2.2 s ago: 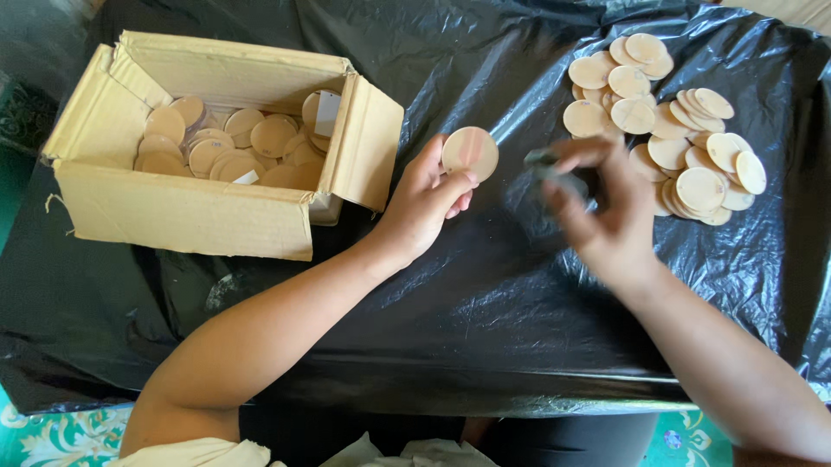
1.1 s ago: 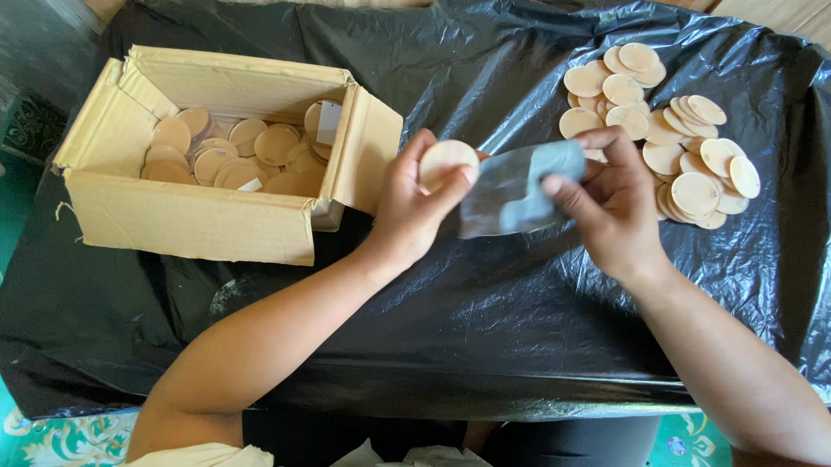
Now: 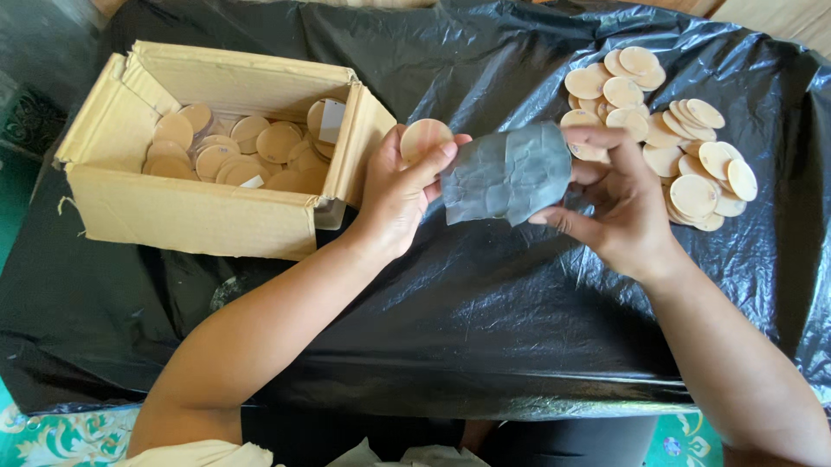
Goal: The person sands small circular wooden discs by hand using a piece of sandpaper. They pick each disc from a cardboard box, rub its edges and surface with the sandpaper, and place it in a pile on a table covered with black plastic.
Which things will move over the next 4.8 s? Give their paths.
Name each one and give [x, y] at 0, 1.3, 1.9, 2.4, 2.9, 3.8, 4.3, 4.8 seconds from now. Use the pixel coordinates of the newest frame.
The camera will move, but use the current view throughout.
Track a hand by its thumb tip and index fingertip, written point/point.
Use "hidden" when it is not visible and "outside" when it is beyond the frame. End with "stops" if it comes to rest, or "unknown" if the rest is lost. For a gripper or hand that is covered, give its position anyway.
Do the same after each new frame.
wooden disc with reddish mark: [426, 144] [483, 212] [489, 202] [485, 195] [481, 200] stops
grey-blue sandpaper piece: [506, 175] [585, 220] [527, 236] [554, 194] [547, 220] [537, 244] stops
left hand: [456, 145]/[431, 136] [513, 228]/[502, 219] [489, 194]/[500, 210] [491, 185]/[500, 204] [484, 186]/[502, 222] [481, 182]/[499, 224] [481, 179]/[506, 226] [480, 180]/[507, 223]
right hand: [533, 218]/[562, 123] [628, 221]/[638, 219] [510, 232]/[531, 197] [545, 202]/[512, 193] [522, 234]/[510, 217] [514, 247]/[502, 248] [529, 244]/[513, 243] [517, 240]/[502, 243]

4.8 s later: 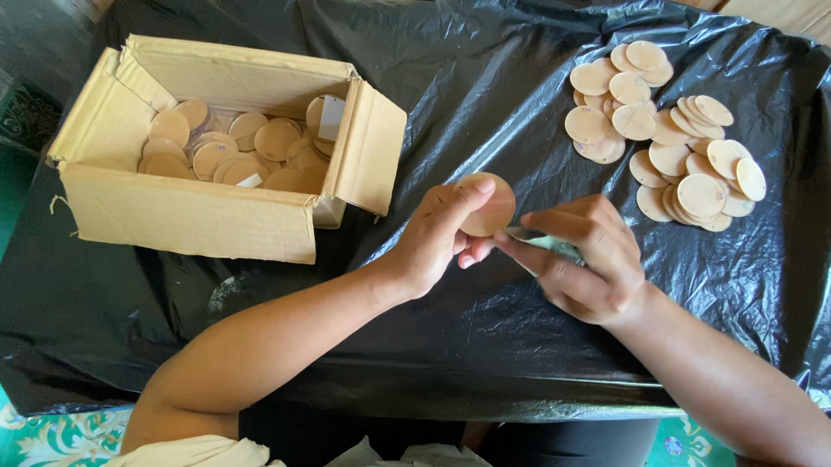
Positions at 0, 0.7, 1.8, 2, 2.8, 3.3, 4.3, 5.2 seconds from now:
wooden disc with reddish mark: [484, 204] [497, 211] [514, 216] [511, 227] [491, 222] [495, 231] [493, 249] [492, 243]
grey-blue sandpaper piece: [545, 243] [555, 236] [560, 245] [557, 259] [550, 247] [552, 248] [552, 257] [577, 188]
left hand: [484, 181]/[511, 226] [494, 192]/[523, 236] [500, 209]/[498, 262] [498, 210]/[502, 265] [494, 196]/[485, 240] [504, 206]/[497, 248] [506, 210]/[488, 245] [505, 197]/[480, 238]
right hand: [522, 245]/[506, 247] [533, 239]/[519, 240] [537, 260]/[531, 259] [540, 270]/[525, 266] [509, 251]/[510, 244] [515, 254]/[513, 248] [512, 251]/[535, 238] [553, 200]/[545, 183]

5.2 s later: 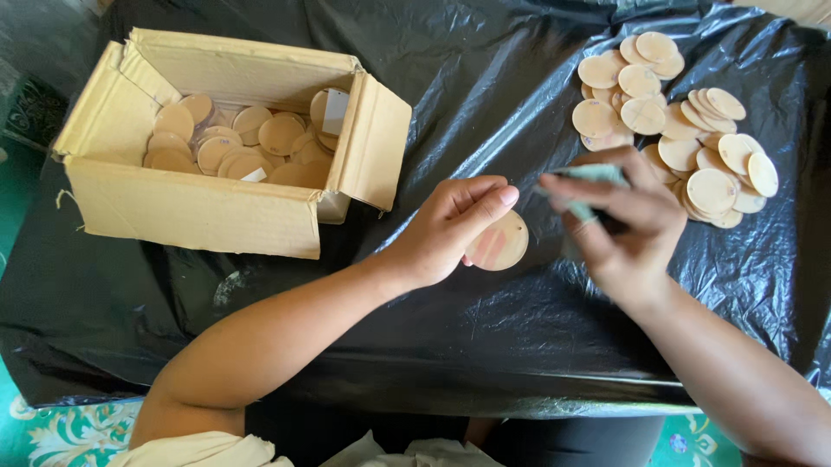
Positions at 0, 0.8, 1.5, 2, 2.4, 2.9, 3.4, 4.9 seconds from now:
wooden disc with reddish mark: [496, 240] [612, 146] stops
grey-blue sandpaper piece: [584, 184] [658, 118] [568, 165] [559, 177] [560, 178] [574, 171] [579, 197] [564, 224]
plain tan wooden disc: [279, 135] [279, 135] hidden hidden [295, 64] [497, 170] [499, 176] [491, 210]
left hand: [511, 194]/[485, 235] [525, 230]/[524, 207] [279, 128]/[265, 116] [291, 121]/[293, 125] [292, 45]/[297, 60] [495, 187]/[494, 179] [504, 182]/[511, 189] [499, 180]/[506, 216]
right hand: [560, 197]/[552, 179] [662, 135]/[645, 82] [573, 180]/[544, 143] [568, 188]/[534, 154] [564, 189]/[535, 156] [558, 178]/[547, 163] [561, 178]/[551, 173] [541, 232]/[527, 228]

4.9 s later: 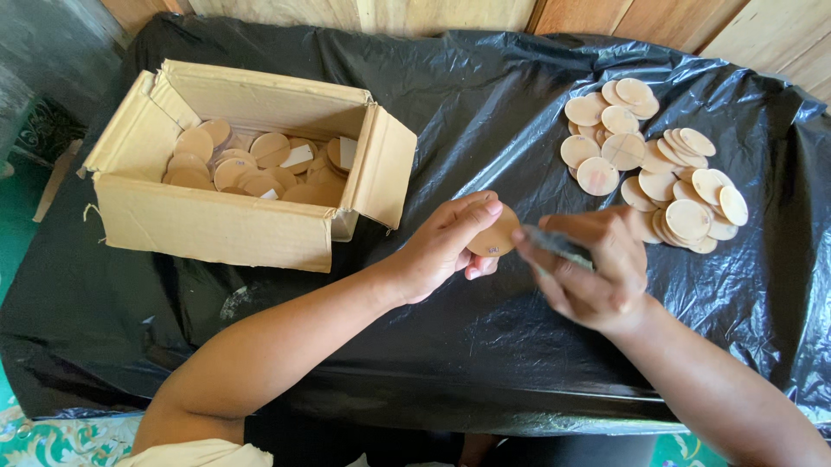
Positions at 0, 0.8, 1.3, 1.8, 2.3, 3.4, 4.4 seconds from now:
grey-blue sandpaper piece: [556, 244] [554, 248] [555, 245] [555, 255] [551, 256] [539, 272] [539, 232]
left hand: [497, 203]/[503, 237] [498, 203]/[500, 235] [498, 208]/[500, 236] [503, 213]/[497, 245] [504, 214]/[496, 248] [504, 217]/[491, 249] [496, 198]/[498, 230]
right hand: [535, 251]/[522, 248] [530, 247]/[524, 252] [528, 250]/[524, 251] [531, 264]/[520, 262] [526, 262]/[514, 263] [516, 273]/[512, 278] [522, 236]/[505, 229]

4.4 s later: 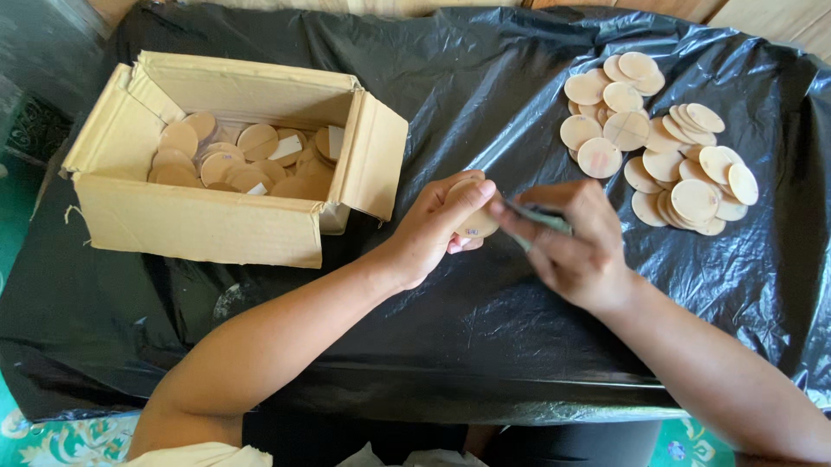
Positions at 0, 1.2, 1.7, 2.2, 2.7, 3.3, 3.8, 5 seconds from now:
grey-blue sandpaper piece: [536, 219] [534, 228] [540, 218] [539, 229] [536, 229] [527, 250] [530, 245] [543, 238]
left hand: [490, 185]/[493, 218] [489, 181]/[496, 198] [490, 188]/[492, 203] [491, 184]/[487, 215] [491, 190]/[488, 218] [493, 189]/[485, 218] [489, 185]/[488, 217] [499, 193]/[496, 227]
right hand: [519, 223]/[500, 216] [512, 229]/[498, 225] [520, 217]/[509, 219] [519, 227]/[504, 231] [514, 225]/[504, 230] [504, 246]/[493, 250] [507, 241]/[498, 250] [521, 237]/[505, 234]

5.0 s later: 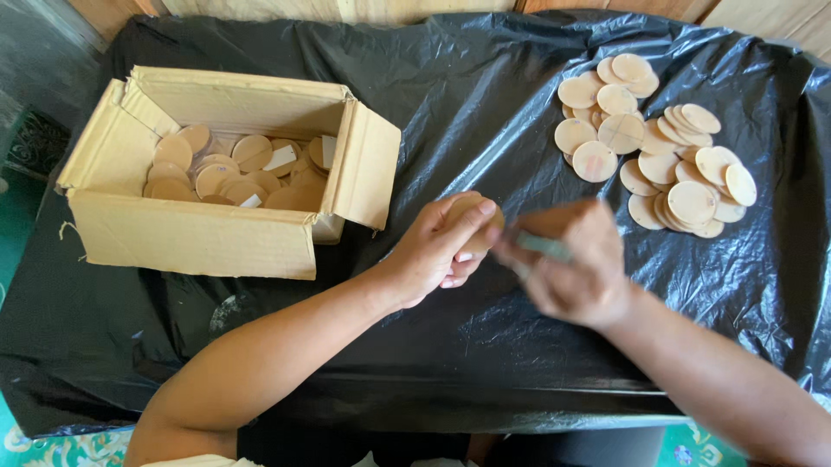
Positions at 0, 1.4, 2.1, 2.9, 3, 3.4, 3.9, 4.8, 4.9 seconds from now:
grey-blue sandpaper piece: [536, 246] [564, 181] [541, 210] [530, 239] [528, 243] [543, 225] [540, 223] [528, 245] [525, 244]
plain tan wooden disc: [475, 223] [480, 233] [480, 203] stops
left hand: [491, 202]/[489, 236] [498, 213]/[495, 231] [488, 203]/[494, 211] [482, 208]/[486, 224] [482, 210]/[489, 224] [485, 211]/[487, 227] [480, 206]/[485, 221] [481, 208]/[488, 225] [478, 208]/[485, 218]
right hand: [515, 245]/[498, 243] [539, 181]/[531, 166] [528, 217]/[516, 211] [514, 236]/[503, 239] [510, 243]/[499, 246] [526, 227]/[510, 222] [526, 224]/[504, 217] [514, 244]/[504, 250] [508, 246]/[500, 248]

